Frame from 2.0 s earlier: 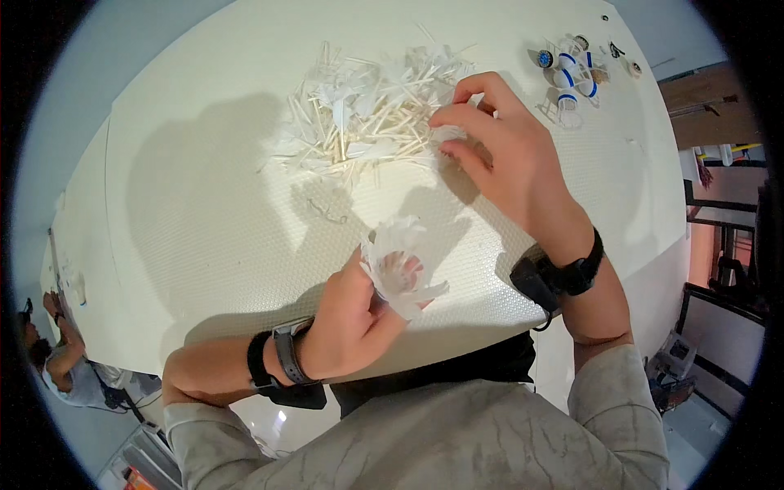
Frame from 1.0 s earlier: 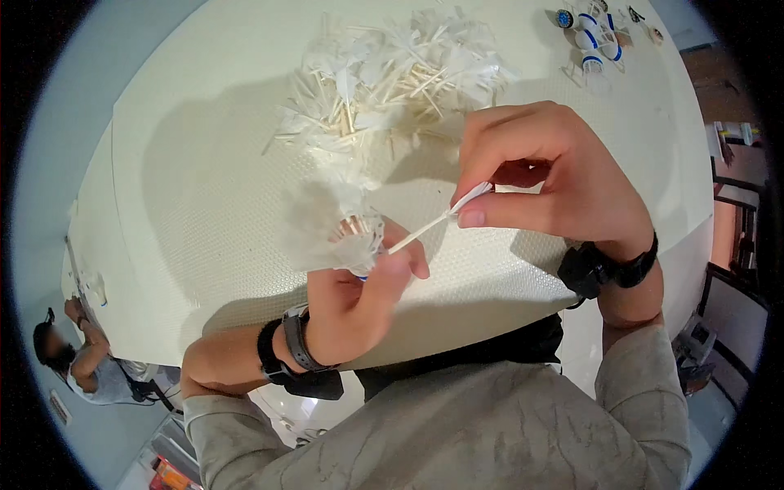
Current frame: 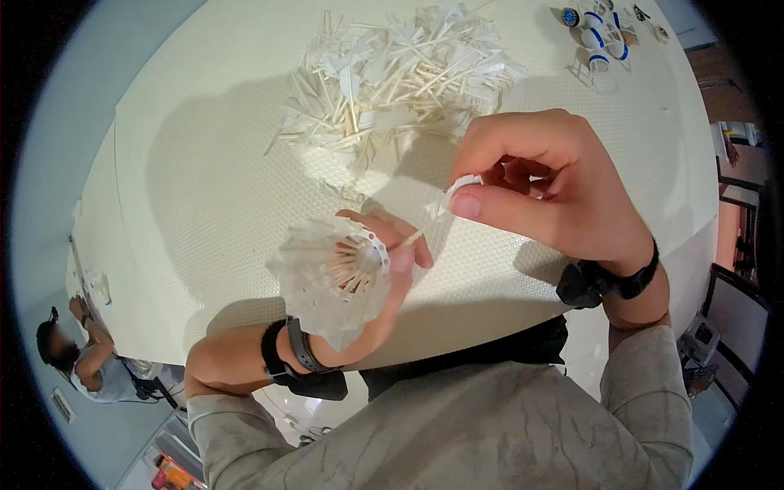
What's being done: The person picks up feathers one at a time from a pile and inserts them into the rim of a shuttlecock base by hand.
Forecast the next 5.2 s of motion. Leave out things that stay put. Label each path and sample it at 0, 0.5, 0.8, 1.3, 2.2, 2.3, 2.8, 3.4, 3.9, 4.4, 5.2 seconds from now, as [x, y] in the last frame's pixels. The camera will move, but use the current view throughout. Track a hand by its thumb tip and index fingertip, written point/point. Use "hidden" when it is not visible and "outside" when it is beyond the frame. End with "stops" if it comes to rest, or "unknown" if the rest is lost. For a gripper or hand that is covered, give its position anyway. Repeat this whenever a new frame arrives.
white feather shuttlecock with blue band: [341, 272] [343, 265] [337, 260] [359, 262] [357, 236] [370, 246] [344, 242] [414, 291] [439, 294] [440, 299] [440, 311]
white feather: [439, 211] [455, 194] [448, 226] [477, 191] [465, 263] [458, 251] [452, 221] [498, 192] [499, 221] [481, 234] [470, 253]
left hand: [407, 250]/[389, 240] [410, 259]/[403, 243] [407, 257]/[403, 248] [430, 269]/[419, 263] [396, 278]/[425, 269] [410, 283]/[427, 264] [407, 259]/[406, 255] [434, 282]/[427, 254] [452, 294]/[449, 254] [455, 298]/[443, 247] [453, 301]/[443, 250]
right hand: [465, 205]/[469, 199] [487, 176]/[487, 171] [476, 211]/[468, 208] [503, 168]/[500, 172] [512, 234]/[493, 226] [502, 231]/[475, 221] [478, 237]/[456, 192] [507, 199]/[503, 186] [494, 236]/[500, 214] [481, 243]/[482, 228] [472, 259]/[473, 248]

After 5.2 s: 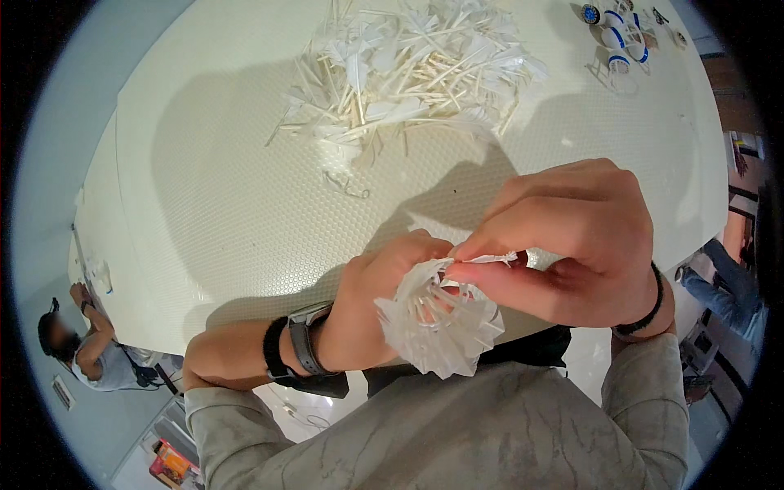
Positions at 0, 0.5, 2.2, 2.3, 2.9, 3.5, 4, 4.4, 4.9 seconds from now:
white feather shuttlecock with blue band: [440, 312] [438, 315] [475, 303] [475, 300] [473, 297] [402, 236] [397, 214] [385, 205] [384, 207]
left hand: [453, 302]/[445, 251] [455, 307]/[447, 255] [447, 275]/[458, 215] [442, 272]/[457, 214] [436, 271]/[456, 206] [435, 252]/[426, 241] [429, 238]/[423, 239] [426, 231]/[414, 222] [427, 234]/[415, 222]
right hand: [474, 266]/[476, 256] [465, 274]/[473, 262] [496, 294]/[482, 264] [496, 291]/[484, 261] [478, 298]/[465, 255] [511, 68]/[511, 52] [513, 71]/[508, 40] [532, 57]/[532, 36] [535, 50]/[539, 42]

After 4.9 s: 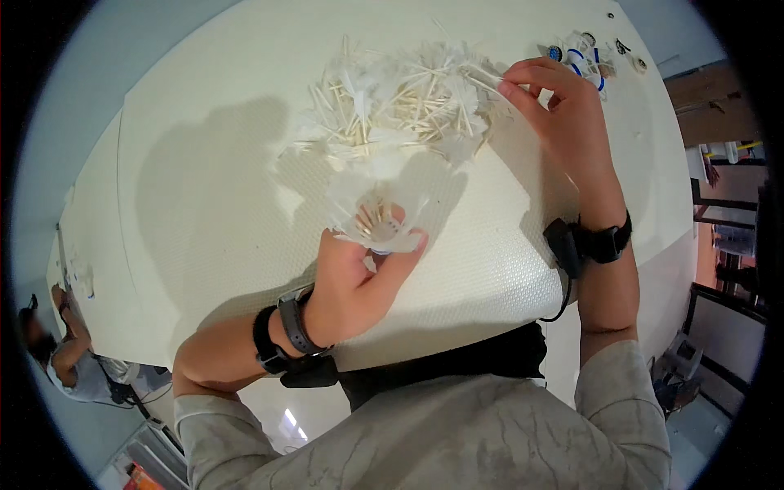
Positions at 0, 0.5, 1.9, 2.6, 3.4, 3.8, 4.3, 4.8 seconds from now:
white feather shuttlecock with blue band: [380, 218] [362, 214] [441, 263] [442, 266] [446, 270] [443, 271] [438, 268] [433, 268]
white feather: [492, 81] [457, 201] [497, 198] [495, 210] [479, 216] [475, 224] [469, 223] [459, 224]
left hand: [416, 241]/[406, 231] [406, 226]/[407, 226] [447, 276]/[441, 226] [448, 274]/[439, 225] [443, 277]/[442, 225] [451, 283]/[441, 229] [448, 279]/[439, 229] [442, 275]/[441, 236]
right hand: [507, 88]/[511, 82] [471, 201]/[473, 195] [513, 200]/[506, 185] [511, 215]/[506, 196] [486, 222]/[485, 212] [492, 236]/[485, 219] [486, 235]/[484, 218] [476, 230]/[478, 226]

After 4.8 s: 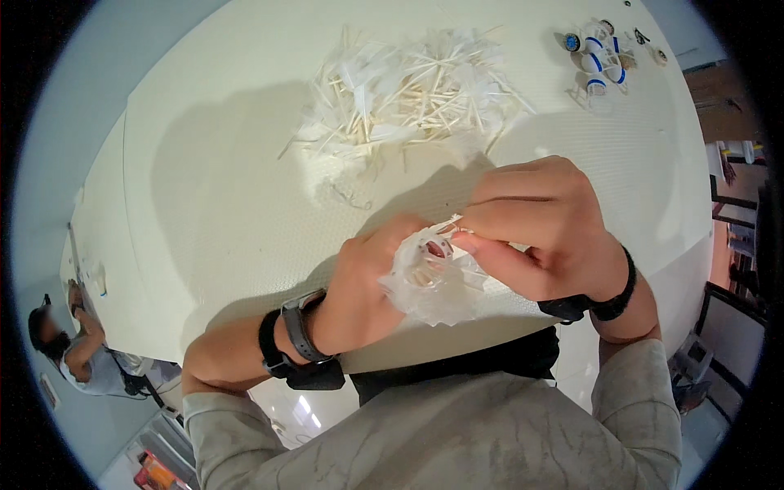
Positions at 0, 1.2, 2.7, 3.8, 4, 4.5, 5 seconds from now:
white feather shuttlecock with blue band: [432, 273] [351, 217] [430, 270] [434, 272] [434, 276] stops
white feather: [510, 88] [457, 235] [492, 220] [506, 246] [494, 222] [502, 237] [488, 233]
left hand: [443, 280]/[441, 239] [413, 234]/[413, 231] [441, 285]/[428, 231] [442, 301]/[446, 258] [431, 278]/[425, 240] [412, 269]/[423, 232] [417, 282]/[422, 235]
right hand: [475, 238]/[477, 234] [469, 235]/[464, 226] [507, 221]/[501, 211] [527, 238]/[505, 237] [514, 258]/[517, 188] [508, 249]/[510, 234] [506, 235]/[498, 225]

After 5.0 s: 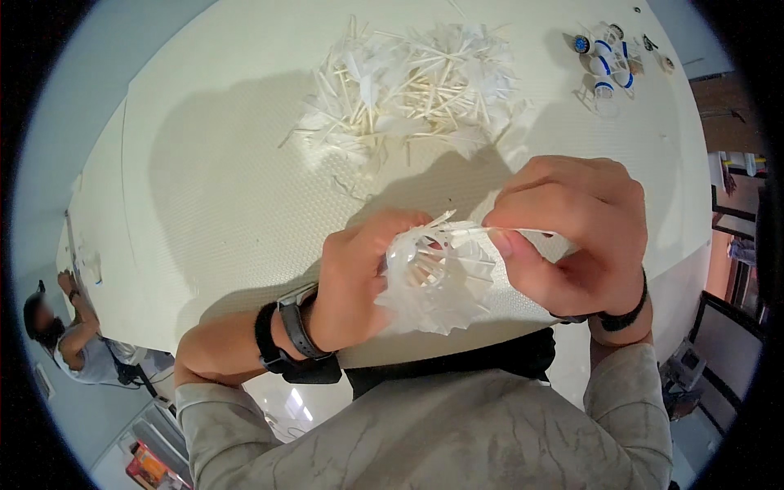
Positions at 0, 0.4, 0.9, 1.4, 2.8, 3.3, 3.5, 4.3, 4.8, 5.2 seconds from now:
white feather shuttlecock with blue band: [434, 274] [444, 278] [442, 272] [431, 282] [427, 282] [422, 290] [419, 291] [425, 299] [435, 288] [449, 286]
white feather: [496, 229] [491, 236] [497, 236] [488, 240] [470, 228] [463, 242] [459, 245] [457, 263] [459, 245] [464, 251]
left hand: [417, 276]/[424, 229] [418, 270]/[430, 233] [411, 272]/[425, 232] [412, 269]/[423, 233] [411, 274]/[418, 235] [421, 281]/[416, 237] [421, 284]/[415, 237] [420, 283]/[425, 241] [412, 275]/[424, 231] [420, 263]/[435, 214]
right hand: [511, 232]/[504, 221] [515, 239]/[508, 229] [513, 240]/[518, 230] [503, 252]/[519, 254] [471, 240]/[498, 248] [466, 258]/[499, 264] [461, 261]/[491, 266] [460, 273]/[504, 277] [477, 259]/[501, 251] [480, 275]/[459, 244]

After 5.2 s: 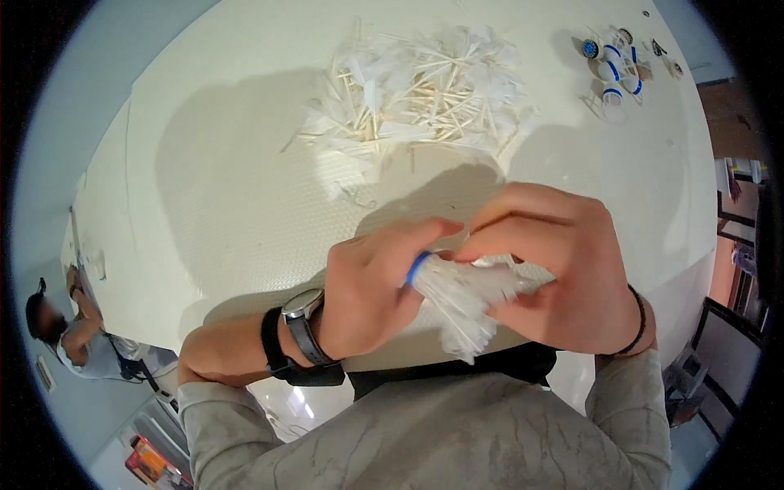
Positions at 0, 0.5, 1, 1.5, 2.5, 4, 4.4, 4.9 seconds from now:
white feather shuttlecock with blue band: [463, 296] [478, 327] [480, 328] [436, 254] [443, 228] [451, 249] [462, 255] [464, 254]
white feather: hidden hidden hidden hidden hidden [527, 147] [510, 183] [509, 201]
left hand: [434, 271]/[452, 225] [437, 287]/[469, 255] [440, 292]/[464, 250] [413, 290]/[428, 245] [429, 270]/[435, 237] [419, 260]/[426, 213] [419, 274]/[433, 225] [424, 277]/[440, 223]
right hand: [494, 286]/[476, 257] [490, 311]/[477, 281] [483, 310]/[467, 283] [537, 126]/[547, 118] [498, 116]/[507, 111] [525, 154]/[521, 139] [513, 191]/[508, 178] [524, 207]/[509, 190]

